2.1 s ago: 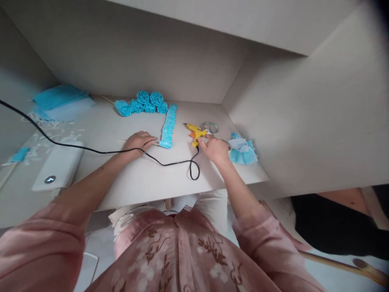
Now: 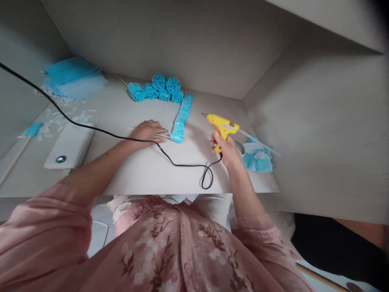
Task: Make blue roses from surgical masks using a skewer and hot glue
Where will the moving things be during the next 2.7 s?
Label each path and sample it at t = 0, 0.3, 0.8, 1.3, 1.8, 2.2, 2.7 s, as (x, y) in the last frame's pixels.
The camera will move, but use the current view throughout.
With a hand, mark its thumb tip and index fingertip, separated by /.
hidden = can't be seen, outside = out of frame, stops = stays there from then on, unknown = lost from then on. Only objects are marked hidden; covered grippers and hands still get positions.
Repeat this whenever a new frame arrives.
yellow hot glue gun: (221, 127) (216, 121) (202, 126) (201, 129) (197, 132) stops
left hand: (165, 138)/(166, 133) (162, 138)/(163, 131) (156, 137)/(157, 134) (156, 134)/(156, 137) stops
right hand: (214, 131)/(214, 131) (209, 126)/(208, 126) (199, 133)/(198, 136) (199, 133)/(197, 141) (195, 135)/(193, 145) stops

